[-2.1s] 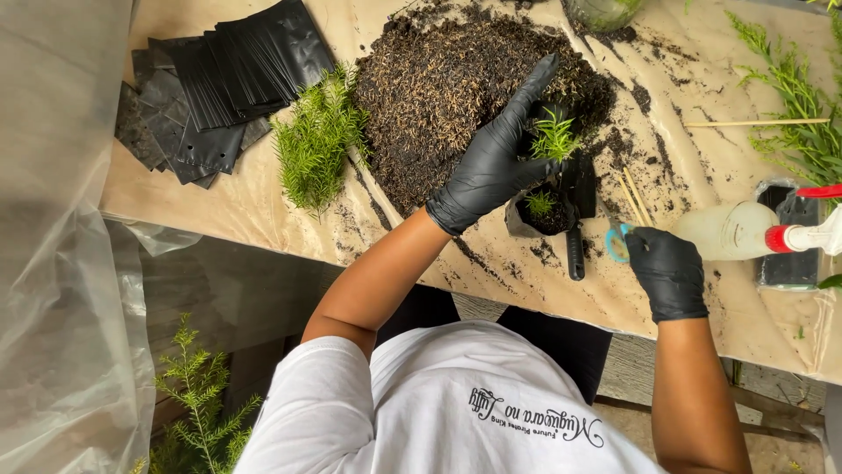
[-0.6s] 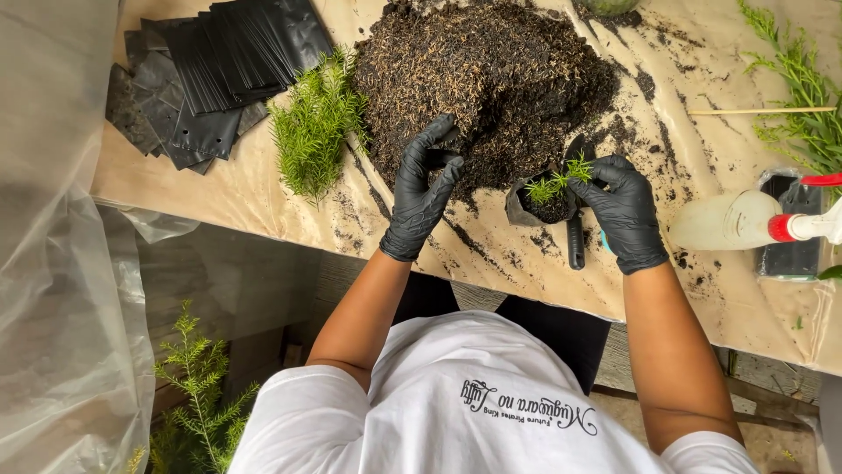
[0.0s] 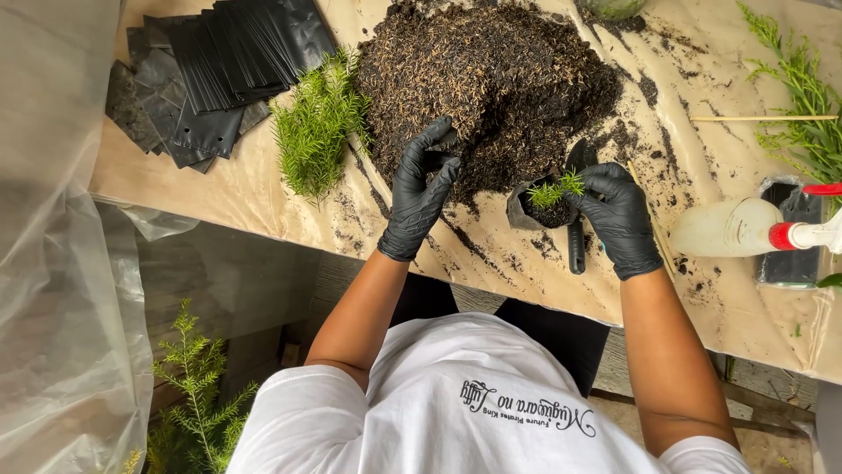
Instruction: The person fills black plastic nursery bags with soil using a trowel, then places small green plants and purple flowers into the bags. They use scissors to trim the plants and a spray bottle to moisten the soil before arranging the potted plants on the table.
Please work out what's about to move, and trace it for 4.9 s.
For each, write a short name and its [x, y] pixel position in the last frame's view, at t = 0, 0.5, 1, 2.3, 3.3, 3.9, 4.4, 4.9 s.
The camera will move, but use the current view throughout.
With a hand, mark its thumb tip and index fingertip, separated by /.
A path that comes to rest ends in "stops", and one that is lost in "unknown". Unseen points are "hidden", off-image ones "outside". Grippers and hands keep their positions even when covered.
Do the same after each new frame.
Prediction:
blue-handled scissors: [607, 242] [607, 242] [607, 242] [625, 226] [636, 235] [677, 120] outside outside
left hand: [460, 159]/[448, 127] [440, 153]/[421, 119] [190, 172]/[164, 158] [248, 166]/[244, 153] [251, 146]/[251, 134] [259, 5]/outside unknown
right hand: [568, 186]/[575, 179] [573, 200]/[587, 171] [524, 307]/[530, 285] [628, 240]/[643, 229] [634, 235]/[641, 237] [687, 157]/[681, 126] outside outside

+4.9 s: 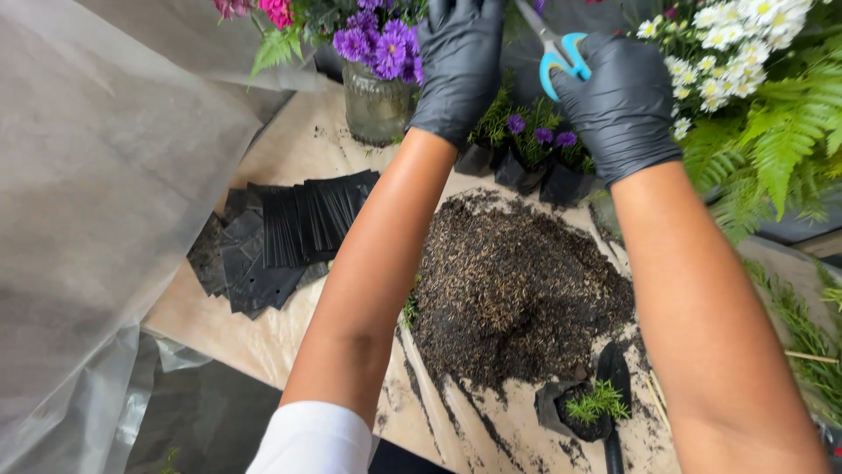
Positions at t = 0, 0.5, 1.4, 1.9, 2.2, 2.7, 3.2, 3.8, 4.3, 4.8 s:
blue-handled scissors: [558, 53] [558, 51] hidden hidden hidden [532, 67] [733, 384] outside stops
small purple flower: hidden hidden hidden hidden hidden [455, 58] [462, 105] [609, 419] [635, 414] [594, 396]
left hand: [473, 49]/outside [483, 36]/outside [448, 58]/[447, 6] [451, 70]/[457, 15] [450, 74]/[461, 25] [447, 72]/[456, 23] [483, 164]/[489, 114] [576, 442]/[615, 440] [571, 442]/[579, 432] [498, 415]/[509, 411]

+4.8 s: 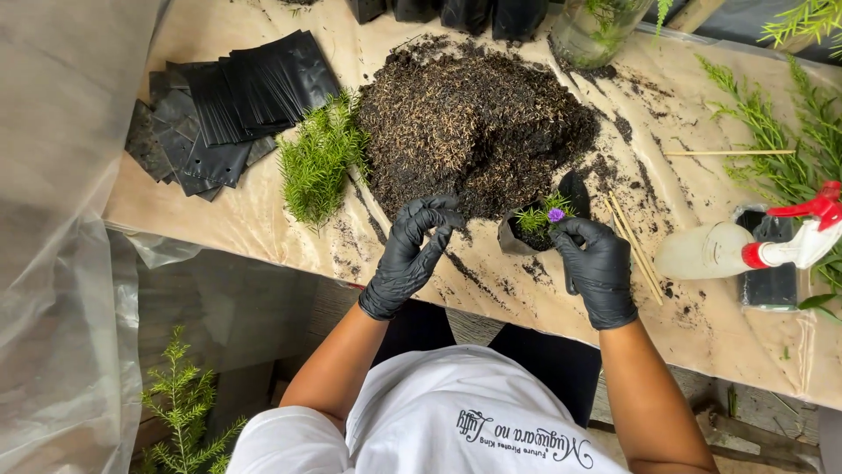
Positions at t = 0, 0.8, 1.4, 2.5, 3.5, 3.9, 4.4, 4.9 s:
small purple flower: [555, 215] [551, 221] [548, 225] stops
left hand: [447, 224]/[459, 220] [435, 218]/[449, 216] [427, 215]/[440, 212] [508, 229]/[496, 231] [520, 223]/[505, 227] [515, 214]/[500, 217] [516, 220]/[503, 223] [511, 218]/[503, 224]
right hand: [550, 235]/[556, 229] [554, 230]/[560, 222] [541, 230]/[550, 224] [566, 229]/[573, 224] [558, 233]/[562, 229] stops

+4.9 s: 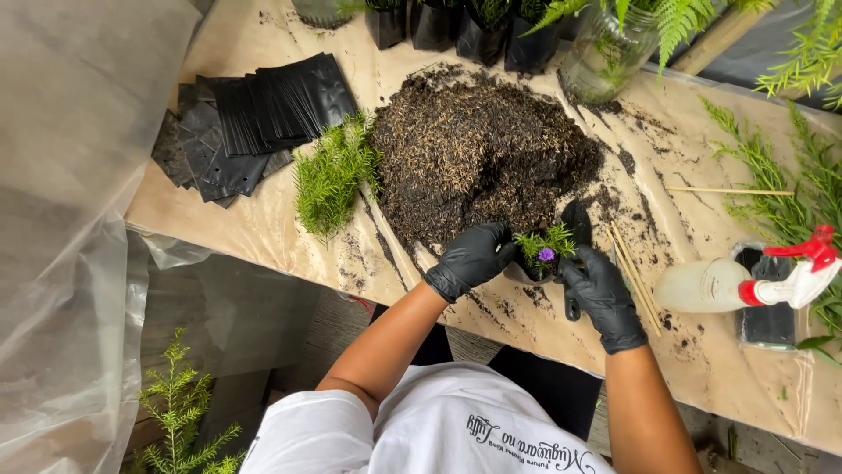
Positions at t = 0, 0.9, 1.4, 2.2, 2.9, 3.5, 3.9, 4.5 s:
small green sprig: [558, 240] outside [386, 2] outside stops
black nursery bag with soil and greenery: [538, 261] [381, 30] [374, 36] stops
small purple flower: [546, 254] [386, 12] [379, 20] [381, 3] stops
dusty black nursery bag: hidden hidden hidden [150, 137] [177, 124] [191, 117] [198, 96] [417, 163]
left hand: [514, 241]/[507, 246] [358, 10]/[356, 21] [352, 19]/[351, 30] [279, 136]/[290, 128] [189, 131]/[191, 129] [219, 121]/[176, 101] [194, 119]/[178, 111] [355, 158]/[374, 138]
right hand: [562, 259]/[565, 253] [405, 23]/[405, 29] [394, 28]/[396, 34] [565, 241]/[559, 234] [593, 331]/[591, 321] [599, 335]/[596, 326] [591, 334]/[592, 326] [565, 293]/[562, 271]

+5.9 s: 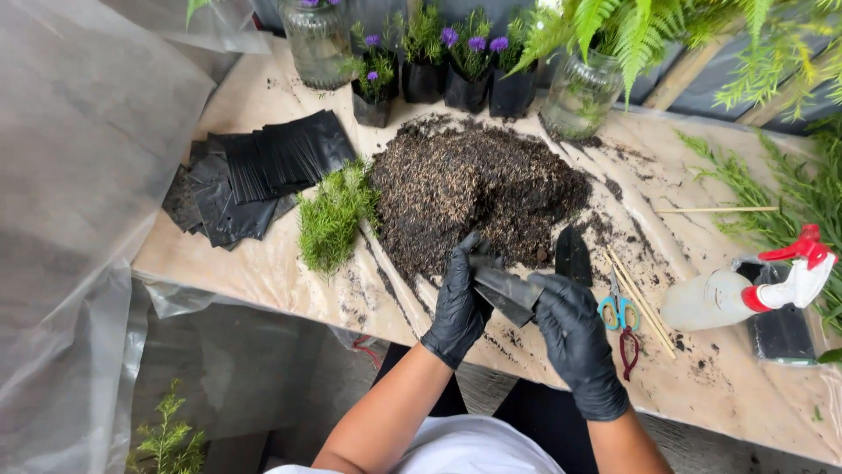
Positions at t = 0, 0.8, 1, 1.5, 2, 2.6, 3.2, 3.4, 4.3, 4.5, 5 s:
dusty black nursery bag: [507, 292] [521, 296] [524, 294] [536, 303] [519, 337] [498, 312] [479, 308] [476, 311] [491, 311] [488, 299] [455, 293]
black hand trowel: [572, 263] [572, 263] [572, 263] [572, 263] [572, 263] [572, 263] [592, 285] [612, 241] hidden hidden [628, 237]
left hand: [455, 255]/[473, 235] [473, 269]/[481, 253] [472, 268]/[483, 252] [495, 279]/[490, 257] [516, 369]/[544, 298] [502, 342]/[497, 286] [504, 336]/[493, 278] [508, 354]/[496, 296] [505, 346]/[494, 300] [498, 332]/[485, 287] [475, 324]/[449, 290]
right hand: [538, 307]/[528, 288] [535, 303]/[537, 283] [531, 305]/[541, 287] [535, 315]/[542, 302] [529, 352]/[519, 327] [572, 319]/[591, 307] [596, 313]/[604, 310] [607, 280]/[607, 278] [795, 279]/[795, 266] [750, 287]/[753, 271] [635, 250]/[638, 269]

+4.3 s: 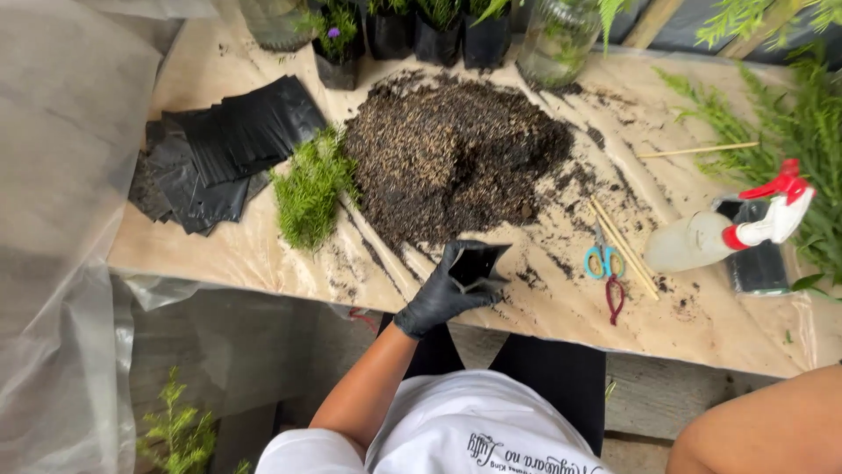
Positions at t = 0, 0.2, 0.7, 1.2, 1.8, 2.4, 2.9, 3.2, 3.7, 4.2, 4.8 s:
dusty black nursery bag: [478, 266] [475, 254] [443, 252] [435, 255] [442, 255] [450, 254] [453, 243] [466, 228] [483, 233] [484, 246] [507, 242]
black hand trowel: hidden hidden [602, 179] [564, 188] [555, 219] [520, 235] [521, 225] [527, 227] [543, 252] [535, 259] [521, 261]
left hand: [494, 298]/[481, 254] [487, 286]/[471, 242] [464, 280]/[435, 249] [457, 283]/[429, 246] [465, 283]/[435, 239] [465, 277]/[433, 237] [466, 264]/[432, 229] [466, 260]/[443, 216] [467, 271]/[467, 223] [463, 281]/[475, 235] [490, 277]/[497, 222]
right hand: [778, 205]/[777, 193] [733, 217]/[736, 202] [620, 190]/[623, 209] [584, 196]/[583, 202] [599, 244]/[606, 218] [557, 257]/[562, 253] [559, 241]/[558, 237] [594, 255]/[584, 239] [621, 265]/[599, 247] [615, 261]/[590, 246] [588, 241]/[578, 231]

